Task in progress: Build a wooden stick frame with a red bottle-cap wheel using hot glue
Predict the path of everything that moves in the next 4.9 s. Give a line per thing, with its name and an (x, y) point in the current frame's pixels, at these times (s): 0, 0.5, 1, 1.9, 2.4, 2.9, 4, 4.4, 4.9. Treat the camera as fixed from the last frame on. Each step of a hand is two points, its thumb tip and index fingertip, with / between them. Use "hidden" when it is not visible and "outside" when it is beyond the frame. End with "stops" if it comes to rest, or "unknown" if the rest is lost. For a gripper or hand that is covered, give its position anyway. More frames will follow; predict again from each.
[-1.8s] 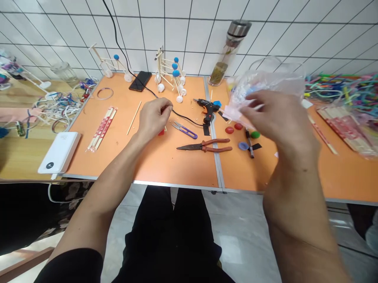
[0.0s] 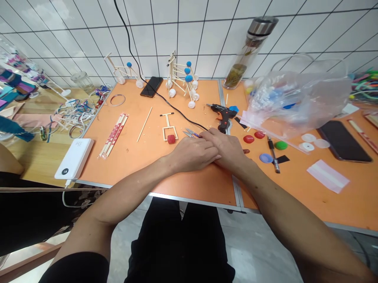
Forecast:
left hand: (221, 154)/(208, 155) (221, 155)/(208, 155) (220, 155)/(209, 154) (220, 155)/(209, 154) (219, 154)/(208, 154) (221, 155)/(208, 155) (213, 142)/(206, 145) (145, 113)/(145, 112) (144, 120)/(145, 118)
right hand: (204, 146)/(203, 143) (205, 144)/(202, 143) (204, 146)/(202, 144) (205, 146)/(202, 144) (205, 147)/(203, 145) (204, 147)/(203, 144) (204, 142)/(203, 143) (200, 140)/(202, 140) (200, 140)/(201, 139)

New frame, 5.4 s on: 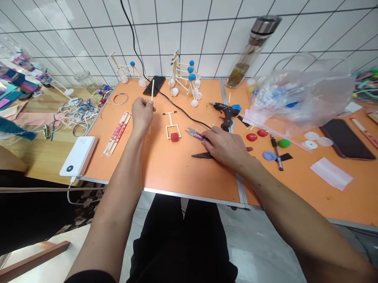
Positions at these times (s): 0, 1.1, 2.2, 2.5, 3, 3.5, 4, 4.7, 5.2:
long wooden stick: (151, 102) (187, 115) (204, 107) (203, 100) (200, 104) (190, 113) (189, 114) (193, 108) (195, 108)
left hand: (149, 103)/(151, 104) (183, 111)/(181, 114) (155, 101)/(156, 99) (167, 104)/(173, 101) (176, 104)/(180, 103) (174, 105)/(178, 106) (171, 105)/(174, 108) (167, 98)/(169, 95) (175, 94)/(175, 94)
right hand: (204, 138)/(203, 138) (206, 129)/(204, 130) (223, 121)/(218, 122) (225, 120)/(220, 120) (222, 121)/(217, 123) (213, 126)/(208, 127) (211, 127)/(206, 130) (214, 123)/(209, 125) (215, 123)/(210, 125)

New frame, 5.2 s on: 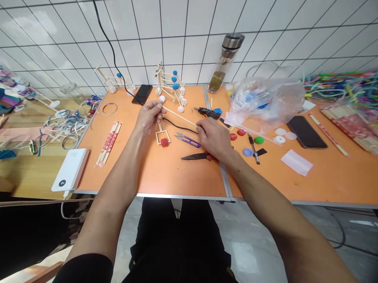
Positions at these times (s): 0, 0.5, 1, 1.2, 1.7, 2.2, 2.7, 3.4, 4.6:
long wooden stick: (180, 116) (175, 114) (173, 110) (174, 111) (174, 113) (172, 110) stops
left hand: (162, 103)/(162, 103) (156, 101)/(154, 107) (161, 101)/(158, 109) (166, 103)/(162, 109) (167, 105)/(164, 111) (164, 100)/(161, 107) (161, 102)/(159, 107) (164, 106)/(164, 107) (163, 105)/(163, 109)
right hand: (200, 127)/(196, 128) (196, 119)/(194, 122) (187, 113)/(183, 116) (186, 114)/(184, 118) (183, 118)/(182, 124) (184, 114)/(180, 117) (186, 113)/(182, 116) (186, 113)/(183, 115) (185, 113)/(177, 110)

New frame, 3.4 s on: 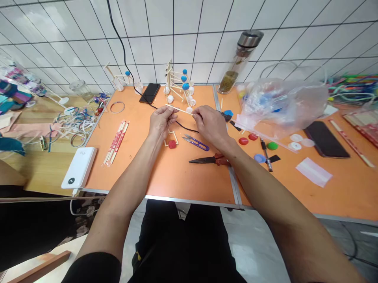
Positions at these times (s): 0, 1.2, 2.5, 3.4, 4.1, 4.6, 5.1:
long wooden stick: (184, 111) (181, 110) (183, 93) stops
left hand: (172, 107)/(173, 108) (172, 106)/(172, 110) (179, 109)/(180, 110) (181, 112)/(182, 112) stops
right hand: (196, 115)/(192, 117) (195, 115)/(185, 112) (196, 100)/(187, 95) (193, 100)/(186, 94) stops

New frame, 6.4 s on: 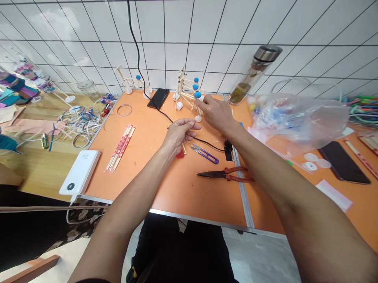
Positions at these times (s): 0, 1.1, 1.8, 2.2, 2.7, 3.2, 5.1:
long wooden stick: (192, 98) (190, 113) (192, 119) (193, 121) (212, 112) (211, 106) (218, 100)
red-handled needle-nose pliers: (226, 175) (226, 175) (226, 175) (226, 175) (226, 175) (229, 176) (208, 127)
left hand: (194, 122)/(196, 122) (190, 116)/(190, 113) (189, 119)/(190, 121) (188, 120)/(188, 124) (187, 120)/(187, 123) (188, 120)/(189, 122) (203, 121)/(194, 126)
right hand: (205, 107)/(196, 102) (207, 121)/(193, 114) (208, 124)/(195, 122) (211, 123)/(195, 121) (240, 166)/(232, 159) (237, 181)/(231, 171) (210, 140)/(201, 132)

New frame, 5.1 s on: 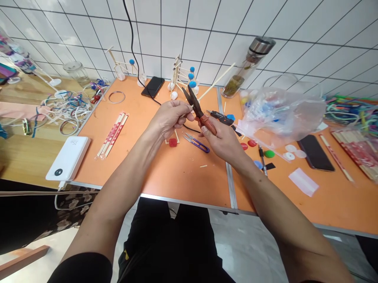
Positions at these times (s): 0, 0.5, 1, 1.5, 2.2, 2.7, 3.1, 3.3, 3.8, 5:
long wooden stick: (211, 86) (212, 90) (211, 94) (218, 97) (201, 142) (198, 141) (206, 129) (204, 127) (183, 107) (176, 101)
red-handled needle-nose pliers: (200, 115) (200, 116) (200, 118) (204, 121) (207, 153) (205, 153) (208, 153) (208, 151) (213, 170) (214, 170)
left hand: (196, 109)/(187, 112) (193, 111)/(188, 113) (191, 114)/(189, 115) (197, 114)/(192, 117) (210, 128)/(209, 128) (199, 137)/(206, 137) (200, 136)/(210, 136) (202, 133)/(209, 132) (189, 107)/(182, 99) (181, 97)/(180, 100)
right hand: (202, 128)/(194, 121) (203, 128)/(196, 118) (203, 129)/(197, 120) (203, 130)/(201, 129) (209, 159)/(207, 161) (206, 158)/(208, 160) (209, 157)/(210, 158) (212, 155)/(212, 157) (216, 174)/(215, 168) (196, 141)/(195, 144)

